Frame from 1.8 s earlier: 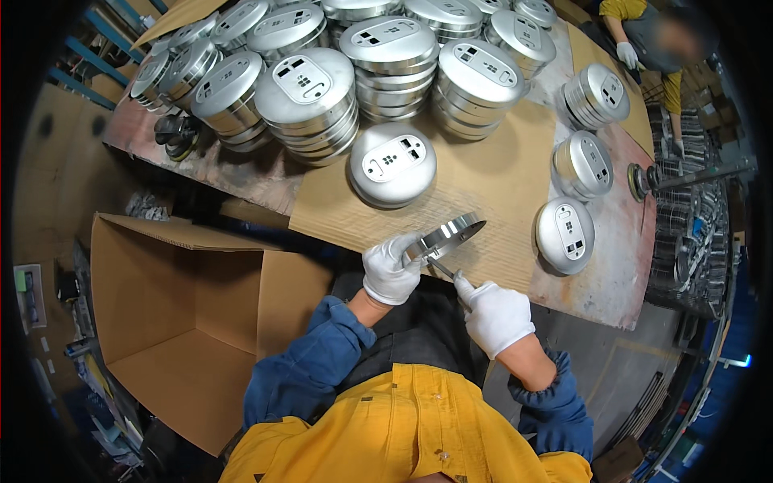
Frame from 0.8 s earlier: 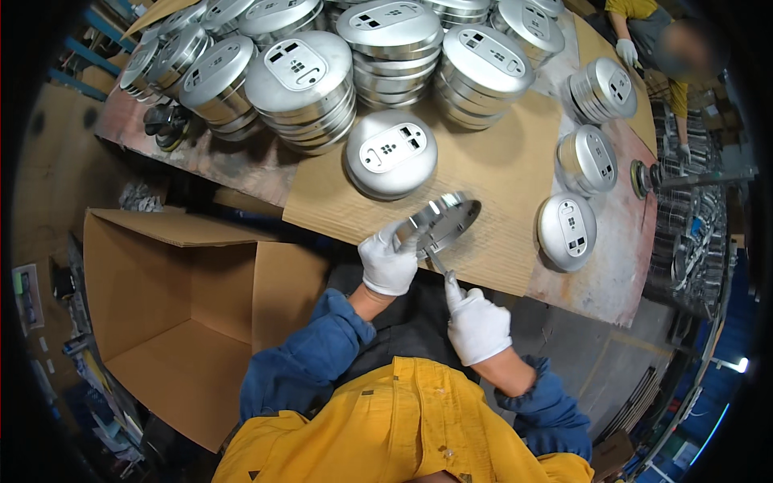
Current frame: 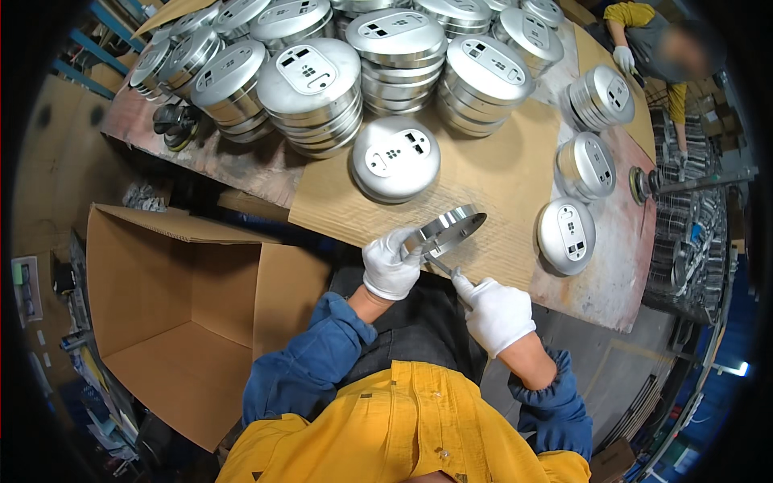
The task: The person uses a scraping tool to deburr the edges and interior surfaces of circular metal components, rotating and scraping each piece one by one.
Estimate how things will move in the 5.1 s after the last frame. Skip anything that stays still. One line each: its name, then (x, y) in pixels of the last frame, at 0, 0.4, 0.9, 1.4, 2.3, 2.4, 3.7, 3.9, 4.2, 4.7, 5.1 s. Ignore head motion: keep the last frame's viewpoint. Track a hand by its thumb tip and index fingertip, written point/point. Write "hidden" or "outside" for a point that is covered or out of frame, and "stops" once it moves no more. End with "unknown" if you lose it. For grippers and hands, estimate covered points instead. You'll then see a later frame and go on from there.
metal scraping tool: (451, 273) (445, 271) (476, 267) (449, 277) (439, 277) (438, 276) (447, 278) (443, 281) (452, 276) (442, 279) (457, 283)
round silver metal cover: (444, 233) (443, 234) (432, 224) (446, 233) (404, 242) (400, 243) (446, 240) (445, 242) (435, 233) (437, 240) (417, 230)
left hand: (425, 241)/(413, 229) (425, 241)/(413, 232) (414, 221)/(405, 214) (427, 233)/(415, 224) (389, 222)/(378, 210) (396, 222)/(380, 212) (424, 238)/(416, 225) (425, 241)/(419, 228) (417, 229)/(405, 220) (413, 241)/(403, 229) (395, 225)/(385, 217)
right hand: (474, 304)/(458, 275) (467, 300)/(453, 271) (470, 295)/(473, 264) (462, 306)/(453, 278) (448, 302)/(440, 276) (449, 302)/(441, 275) (461, 305)/(453, 280) (454, 313)/(449, 280) (450, 302)/(450, 276) (454, 312)/(442, 281) (452, 302)/(461, 279)

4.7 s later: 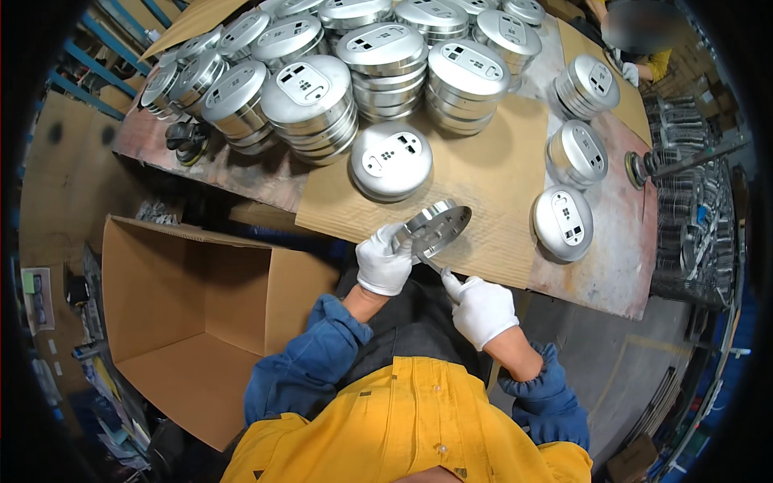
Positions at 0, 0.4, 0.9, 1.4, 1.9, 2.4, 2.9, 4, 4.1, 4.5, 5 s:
metal scraping tool: (442, 273) (458, 276) (474, 252) (440, 146) (427, 155) (509, 200) (592, 229) (486, 272) (480, 269) (450, 275) (453, 270)
round silver metal cover: (432, 232) (412, 222) (401, 153) (391, 156) (388, 162) (392, 155) stops
round silver metal cover: (565, 221) (565, 221) (565, 221) (565, 221) (565, 221) (565, 221) (555, 216) (436, 215) (437, 215) (427, 221) (440, 230)
left hand: (411, 236)/(401, 225) (392, 220)/(383, 214) (408, 176)/(422, 162) (382, 178)/(342, 154) (364, 161)/(349, 152) (410, 199)/(387, 177) (530, 210)/(513, 198) (425, 215)/(404, 196) (424, 215)/(405, 195) (406, 225)/(391, 210) (418, 237)/(407, 223)
right hand: (456, 304)/(442, 274) (455, 295)/(461, 271) (464, 266)/(481, 242) (429, 163)/(439, 159) (415, 156)/(426, 154) (502, 200)/(514, 196) (576, 227)/(576, 223) (480, 290)/(493, 262) (476, 290)/(485, 264) (460, 297)/(459, 278) (469, 292)/(460, 274)

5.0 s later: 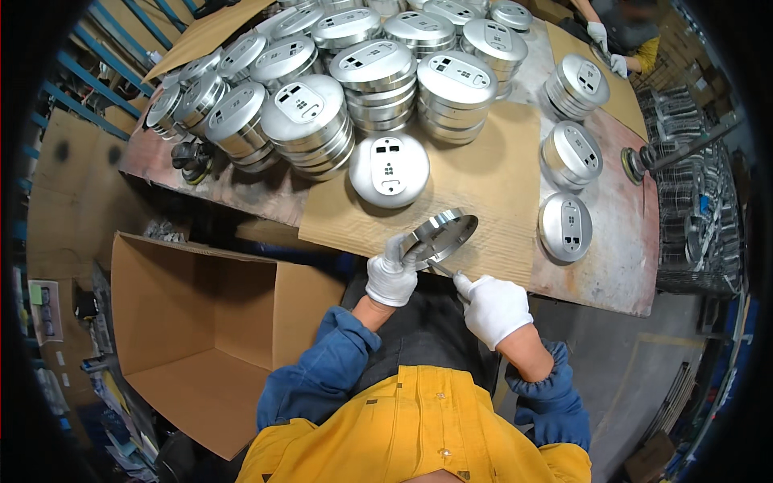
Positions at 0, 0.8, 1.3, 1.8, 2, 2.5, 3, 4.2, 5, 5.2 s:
metal scraping tool: (453, 277) (452, 274) (452, 279) (454, 285) (459, 280) (449, 282) (451, 278) (478, 254) (477, 267) (476, 265)
round silver metal cover: (438, 238) (445, 245) (440, 244) (429, 236) (435, 238) (430, 236) (415, 230) (466, 217) (463, 214) (457, 215)
left hand: (418, 246)/(406, 233) (420, 266)/(413, 244) (419, 261)/(410, 244) (413, 251)/(412, 234) (416, 254)/(408, 233) (417, 250)/(402, 236) (401, 231)/(392, 222) (447, 216)/(443, 212) (450, 202)/(443, 205) (445, 201)/(438, 200)
right hand: (469, 297)/(460, 280) (473, 295)/(465, 275) (474, 305)/(461, 278) (467, 313)/(459, 284) (479, 308)/(466, 283) (467, 314)/(458, 283) (471, 312)/(454, 278) (499, 277)/(487, 258) (491, 295)/(482, 267) (486, 290)/(479, 263)

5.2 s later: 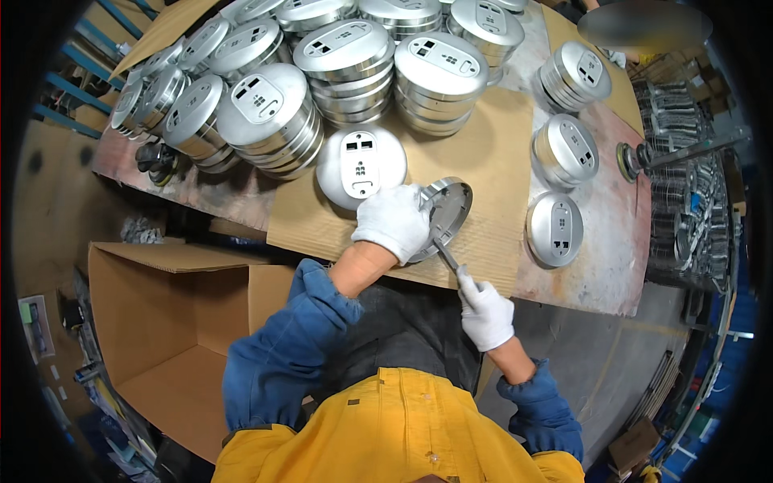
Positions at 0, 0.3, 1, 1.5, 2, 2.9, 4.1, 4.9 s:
metal scraping tool: (457, 268) (470, 267) (458, 265) (456, 274) (455, 281) (456, 282) (450, 284) (449, 281)
round silver metal cover: (436, 219) (445, 221) (441, 218) (438, 229) (439, 228) (445, 244) (429, 239) (441, 246)
left hand: (423, 202)/(415, 200) (431, 213)/(425, 207) (430, 203)/(423, 200) (421, 221)/(419, 209) (426, 233)/(410, 205) (429, 244)/(423, 230) (414, 233)/(406, 224) (422, 246)/(419, 233)
right hand: (467, 294)/(460, 267) (489, 293)/(476, 267) (474, 295)/(461, 268) (473, 299)/(461, 275) (473, 311)/(462, 282) (475, 309)/(464, 285) (458, 311)/(452, 285) (472, 308)/(458, 284)

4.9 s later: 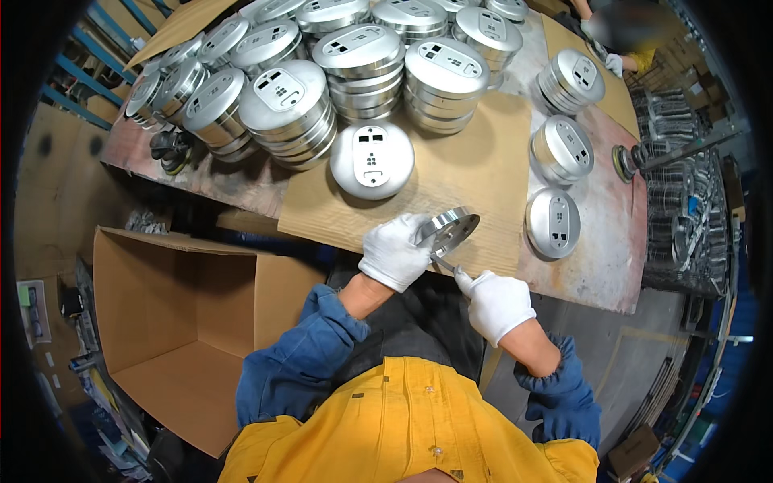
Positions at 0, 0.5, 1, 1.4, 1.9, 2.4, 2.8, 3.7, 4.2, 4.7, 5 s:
metal scraping tool: (453, 269) (448, 278) (455, 283) (474, 275) (468, 268) (461, 261) (459, 260) (459, 259) (456, 254) (461, 263) (445, 279)
round silver metal cover: (446, 234) (431, 229) (405, 237) (427, 219) (444, 219) (452, 223) (440, 218) (447, 221) (445, 221) (427, 218) (413, 222)
left hand: (428, 235)/(425, 221) (416, 221)/(408, 214) (394, 231)/(380, 210) (415, 209)/(407, 199) (430, 219)/(421, 212) (433, 224)/(424, 216) (428, 217)/(415, 216) (434, 225)/(422, 219) (431, 223)/(420, 219) (419, 219)/(401, 198) (403, 233)/(387, 208)
right hand: (475, 296)/(462, 273) (461, 307)/(450, 280) (464, 307)/(462, 277) (471, 300)/(474, 272) (472, 292)/(472, 269) (475, 290)/(468, 263) (473, 289)/(465, 260) (479, 288)/(466, 262) (476, 279)/(465, 260) (461, 288)/(462, 262) (454, 302)/(450, 277)

